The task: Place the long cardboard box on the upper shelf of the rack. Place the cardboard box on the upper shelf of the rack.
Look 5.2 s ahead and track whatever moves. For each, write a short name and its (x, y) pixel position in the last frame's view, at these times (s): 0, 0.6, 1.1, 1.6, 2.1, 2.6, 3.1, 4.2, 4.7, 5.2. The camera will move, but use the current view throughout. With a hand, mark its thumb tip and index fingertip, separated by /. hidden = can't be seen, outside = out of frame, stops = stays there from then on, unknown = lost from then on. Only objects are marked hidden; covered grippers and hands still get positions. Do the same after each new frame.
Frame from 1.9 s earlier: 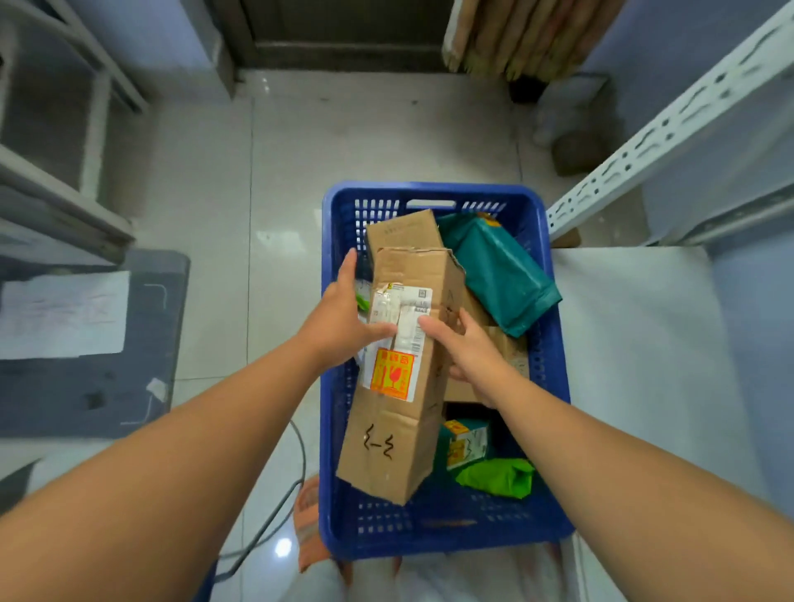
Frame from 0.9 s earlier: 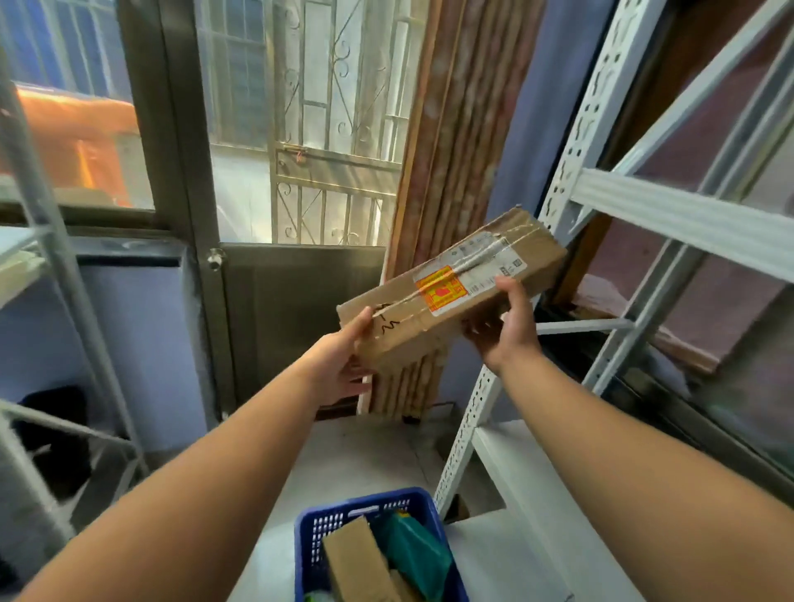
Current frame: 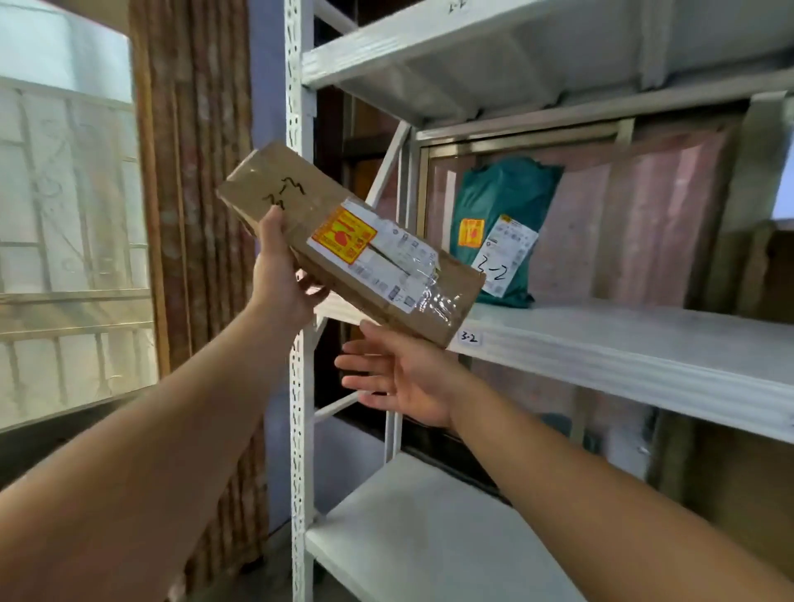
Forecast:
long cardboard box with orange sticker: (351, 246) (560, 255) outside outside outside outside outside outside hidden hidden
left hand: (285, 209)/(315, 227) (503, 143)/(491, 177) (732, 263)/(714, 208) (781, 331)/(758, 300) (782, 319)/(759, 293) (771, 333)/(750, 289) (786, 293)/(718, 248) (428, 338)/(425, 329) (228, 555)/(217, 551) outside
right hand: (359, 324)/(343, 348) (537, 297)/(547, 232) (775, 247)/outside outside outside outside outside (445, 339)/(438, 332) (313, 556)/(315, 547) outside

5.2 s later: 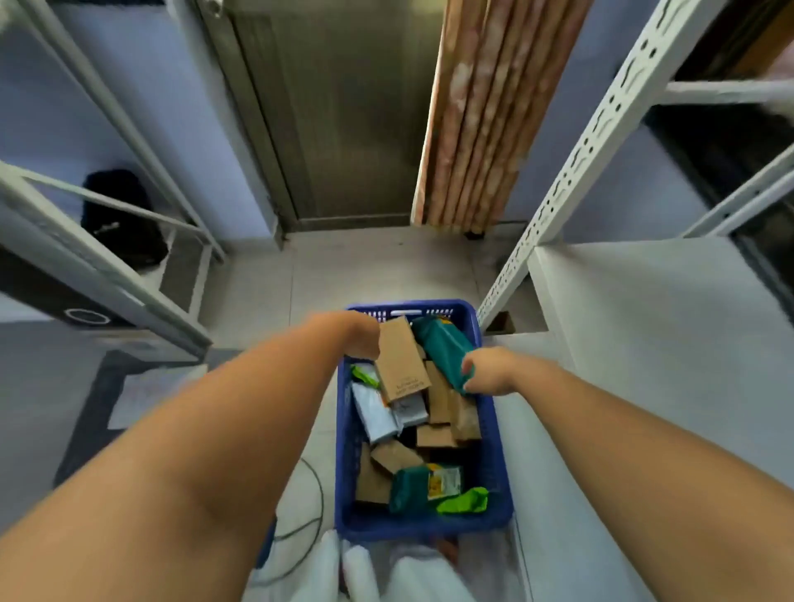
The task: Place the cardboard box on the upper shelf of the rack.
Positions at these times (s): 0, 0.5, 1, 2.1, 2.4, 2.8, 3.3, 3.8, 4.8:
brown cardboard tissue box: (399, 359) (399, 359) (399, 359) (404, 351) (408, 359) (407, 382) (406, 412) (413, 413) (416, 421)
left hand: (372, 355)/(365, 354) (402, 410)/(402, 410) (379, 392)/(379, 392) (382, 363)/(377, 367) (385, 348)/(381, 350) (394, 377)/(379, 361) (402, 392)/(372, 387) (437, 420)/(422, 393) (430, 419)/(434, 399)
right hand: (466, 383)/(465, 377) (443, 439)/(436, 413) (423, 395)/(435, 381) (432, 383)/(436, 367) (435, 366)/(434, 352) (435, 383)/(437, 367) (416, 406)/(437, 404) (434, 444)/(451, 391) (434, 420)/(460, 406)

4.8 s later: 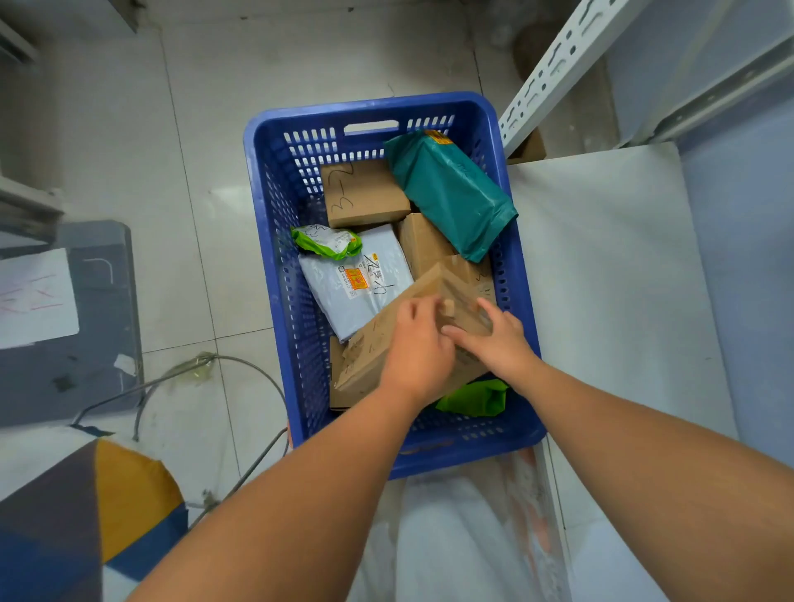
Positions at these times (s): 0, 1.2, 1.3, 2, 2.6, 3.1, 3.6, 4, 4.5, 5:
brown cardboard tissue box: (409, 335) (376, 263) (375, 252) (386, 235) (411, 201) outside hidden hidden hidden hidden
left hand: (436, 329)/(439, 292) (370, 319)/(354, 320) (359, 301)/(352, 307) (343, 229)/(345, 214) (347, 185)/(350, 218) unknown
right hand: (441, 326)/(478, 293) (429, 330)/(427, 294) (432, 319)/(428, 284) (439, 220)/(438, 200) (422, 291)/(411, 90) unknown

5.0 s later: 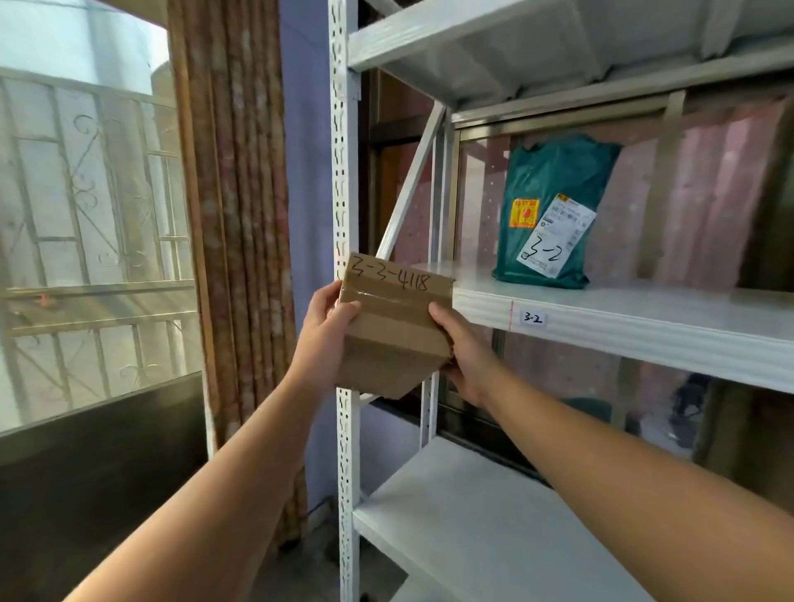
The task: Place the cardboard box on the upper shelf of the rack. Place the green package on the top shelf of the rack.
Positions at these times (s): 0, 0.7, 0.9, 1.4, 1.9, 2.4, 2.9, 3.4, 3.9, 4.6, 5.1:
brown cardboard tissue box: (393, 323) (639, 212) outside outside outside outside outside outside outside outside hidden
left hand: (357, 304)/(353, 282) (573, 246)/(545, 163) (725, 231)/(685, 137) outside outside outside outside outside outside (743, 330)/(745, 328) outside
right hand: (426, 309)/(417, 309) (651, 209)/(692, 166) outside outside outside outside outside outside outside (772, 336)/(752, 327) outside

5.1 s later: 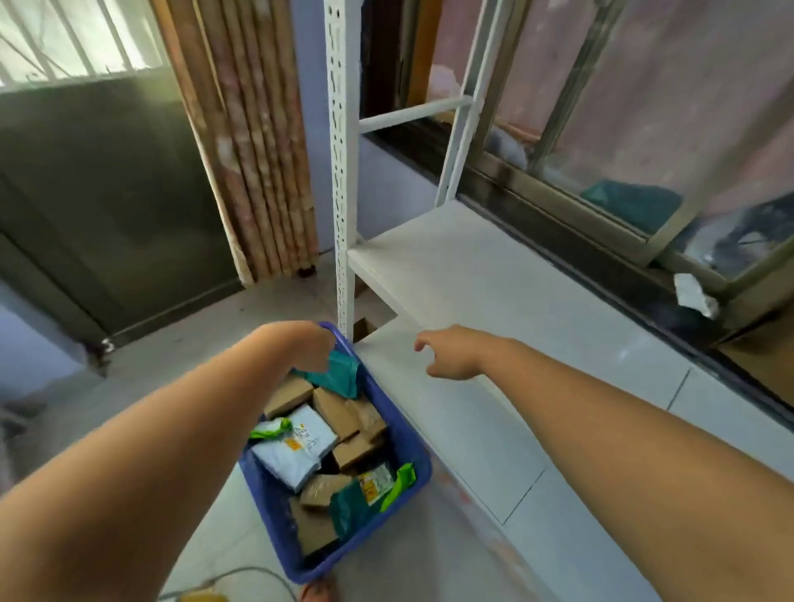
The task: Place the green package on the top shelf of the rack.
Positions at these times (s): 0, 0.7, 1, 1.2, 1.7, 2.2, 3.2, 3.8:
green package marked 2-4: (335, 372) (335, 372) (335, 372) (335, 372) (323, 368) (310, 451) (338, 390) (355, 341)
left hand: (320, 363)/(320, 356) (273, 432)/(270, 438) (307, 437)/(308, 444) (313, 430)/(315, 433) (301, 439)/(303, 444) (314, 448)/(317, 457) (300, 394)/(294, 392) (339, 375)/(331, 299)
right hand: (428, 365)/(414, 344) (355, 411)/(354, 407) (351, 420)/(348, 416) (354, 401)/(351, 388) (327, 385)/(334, 372) (343, 492)/(334, 482) (362, 354)/(360, 361) (397, 324)/(397, 333)

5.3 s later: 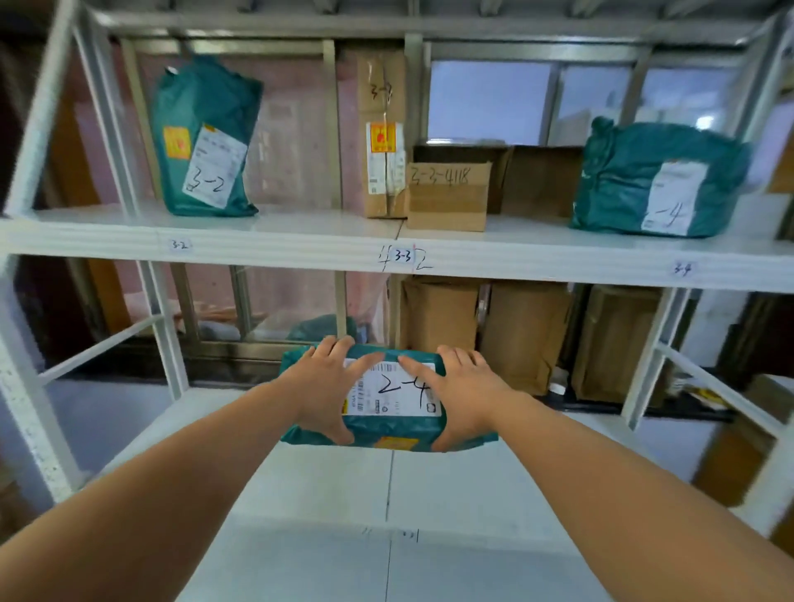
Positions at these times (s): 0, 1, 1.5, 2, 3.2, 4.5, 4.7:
green package marked 2-4: (387, 397) (360, 181) (428, 82) (529, 28) outside outside outside
left hand: (361, 439)/(381, 346) (340, 242)/(354, 118) (395, 159)/(425, 1) (483, 108)/outside outside unknown
right hand: (417, 447)/(400, 349) (416, 240)/(393, 120) (472, 153)/(472, 6) (579, 97)/outside outside outside outside

